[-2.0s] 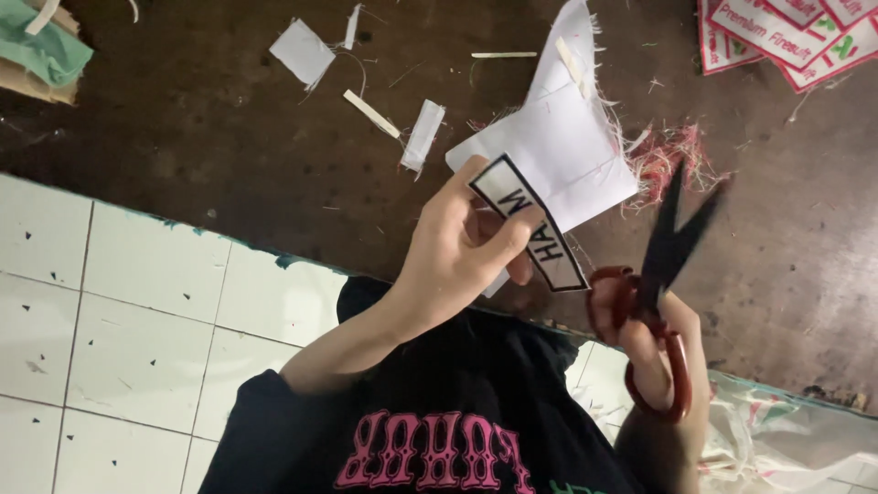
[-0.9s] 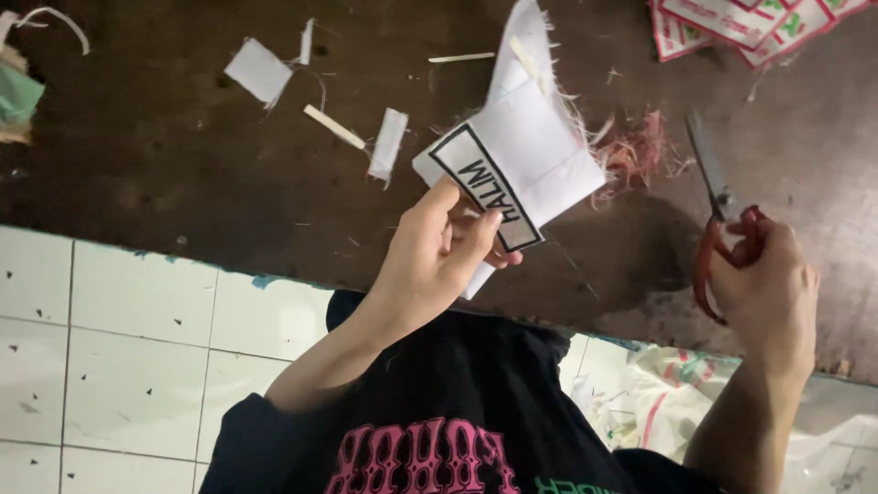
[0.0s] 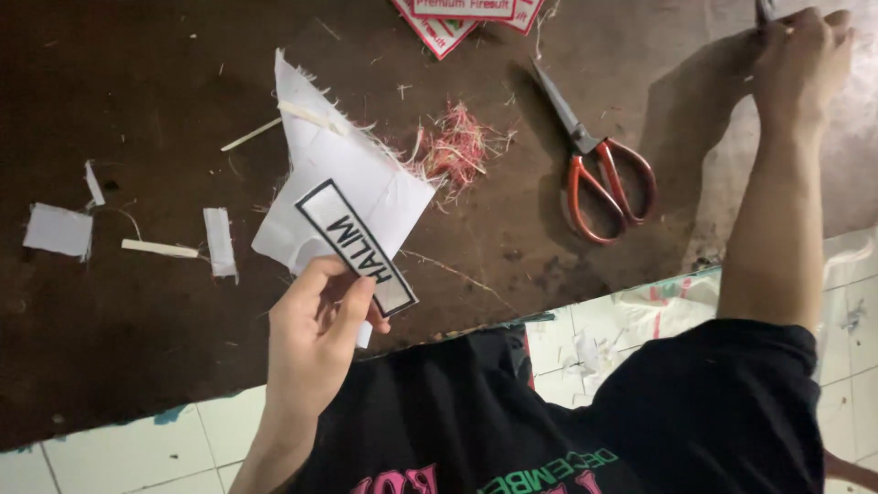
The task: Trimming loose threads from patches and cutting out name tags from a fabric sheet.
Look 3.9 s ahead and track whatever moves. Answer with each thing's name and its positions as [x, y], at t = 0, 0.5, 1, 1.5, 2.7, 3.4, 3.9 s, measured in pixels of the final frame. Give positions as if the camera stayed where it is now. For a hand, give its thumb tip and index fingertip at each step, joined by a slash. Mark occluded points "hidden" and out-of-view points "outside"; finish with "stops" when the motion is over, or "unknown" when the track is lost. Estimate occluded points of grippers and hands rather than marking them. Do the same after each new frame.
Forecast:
HALIM name tag: [355, 248] [376, 211] [366, 219] [368, 239] [374, 238] [491, 207] [419, 268]
small yellow thread snips: [764, 16] [642, 108] [422, 273] [423, 283] [392, 321] [552, 201] [500, 258]
left hand: [370, 282]/[370, 294] [374, 250]/[373, 270] [348, 270]/[360, 270] [347, 285]/[358, 292] [349, 286]/[356, 284] [280, 293]/[294, 313] [325, 292]/[348, 326]
right hand: [780, 24]/[787, 35] [603, 175]/[586, 186] [425, 290]/[447, 246] [425, 291]/[448, 245] [407, 326]/[419, 302] [514, 189]/[539, 216] [474, 250]/[488, 267]

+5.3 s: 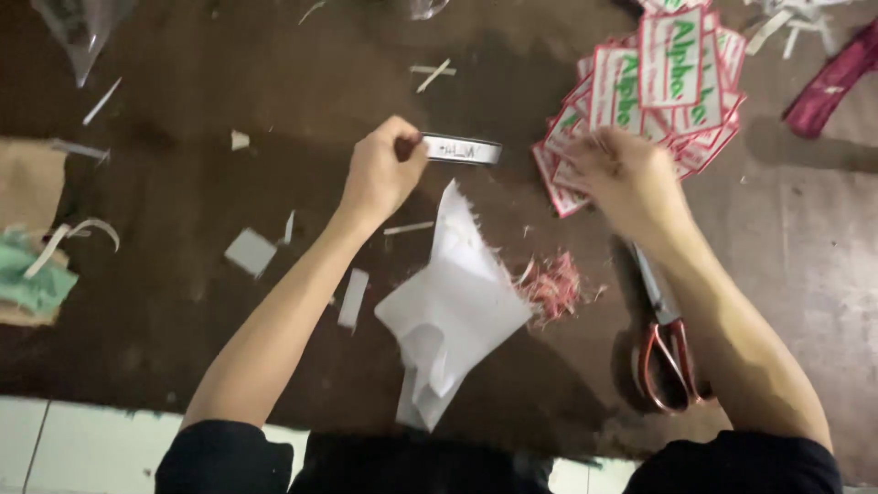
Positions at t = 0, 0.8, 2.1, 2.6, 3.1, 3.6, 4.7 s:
HALIM name tag: [457, 150] [449, 157] [460, 171] stops
small yellow thread snips: hidden hidden hidden hidden hidden outside [503, 161]
bunch of black-and-white name tags: hidden outside hidden outside [542, 36] [423, 141] [423, 141]
RYASMAL PARDI name tag: hidden hidden hidden hidden hidden [403, 117] [409, 160]
left hand: [427, 151]/[421, 147] [420, 123]/[417, 104] [420, 137]/[418, 115] [418, 135]/[415, 118] [411, 158]/[413, 145] [402, 160]/[395, 163] [399, 175]/[398, 146]
right hand: [589, 165]/[588, 154] [633, 18]/outside unknown

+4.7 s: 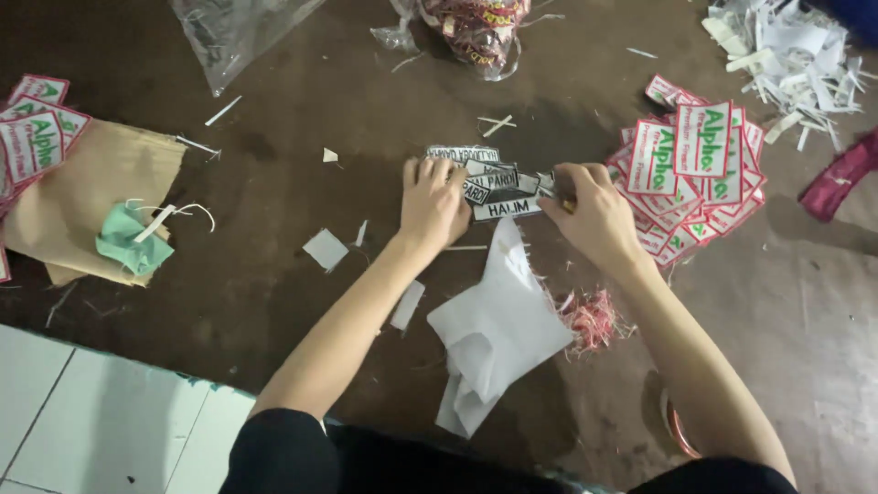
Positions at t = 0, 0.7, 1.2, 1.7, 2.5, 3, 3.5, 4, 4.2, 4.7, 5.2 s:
small yellow thread snips: [556, 198] [611, 287] [635, 297] [660, 297] [652, 283] [637, 184] [602, 274] [635, 295] [605, 316] [585, 313] [570, 335]
RYASMAL PARDI name tag: [469, 189] [482, 184] [562, 277] [591, 272] [607, 264] [607, 168] [572, 159] stops
RAJJA name tag: hidden hidden [509, 171] [509, 171] [504, 170] [499, 113] [534, 288] [519, 315] [521, 335] [524, 302] [533, 317]
left hand: [458, 201]/[463, 177] [473, 197]/[465, 188] [540, 279]/[541, 280] [522, 238]/[521, 247] [516, 192]/[532, 177] [509, 96]/[511, 88] [535, 280]/[541, 279] [534, 294]/[537, 291] [542, 311]/[543, 307] [542, 302]/[552, 299] [547, 320]/[554, 336]
right hand: [545, 207]/[558, 169] [587, 280]/[589, 267] [598, 284]/[595, 283] [627, 275]/[617, 271] [623, 275]/[612, 297] [617, 180]/[618, 203] [556, 271]/[564, 243] [610, 289]/[624, 275] [563, 308]/[559, 306] [574, 325]/[578, 312] [557, 342]/[560, 350]

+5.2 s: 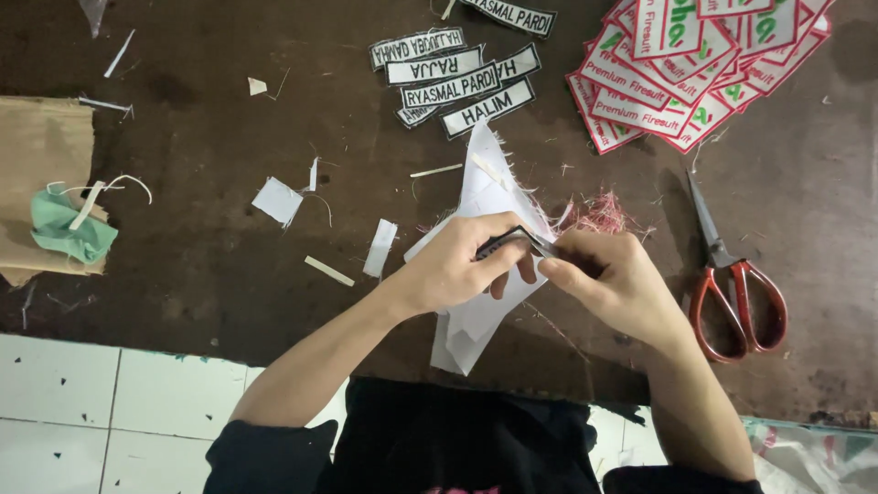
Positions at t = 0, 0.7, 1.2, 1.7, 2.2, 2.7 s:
small yellow thread snips: [560, 252] [544, 247] [555, 229] [590, 241] [548, 225] [562, 219]
RAJJA name tag: [505, 243] [499, 243] [498, 245] [501, 259] [486, 238] [493, 240]
left hand: [523, 243]/[534, 260] [520, 244]/[528, 263] [523, 241]/[533, 249] [514, 235]/[522, 234] [490, 205]/[511, 214] [501, 222]/[519, 219]
right hand: [544, 264]/[551, 271] [545, 258]/[552, 283] [551, 249]/[548, 251] [553, 228]/[555, 234] [528, 241]/[558, 206] [543, 235]/[572, 221]

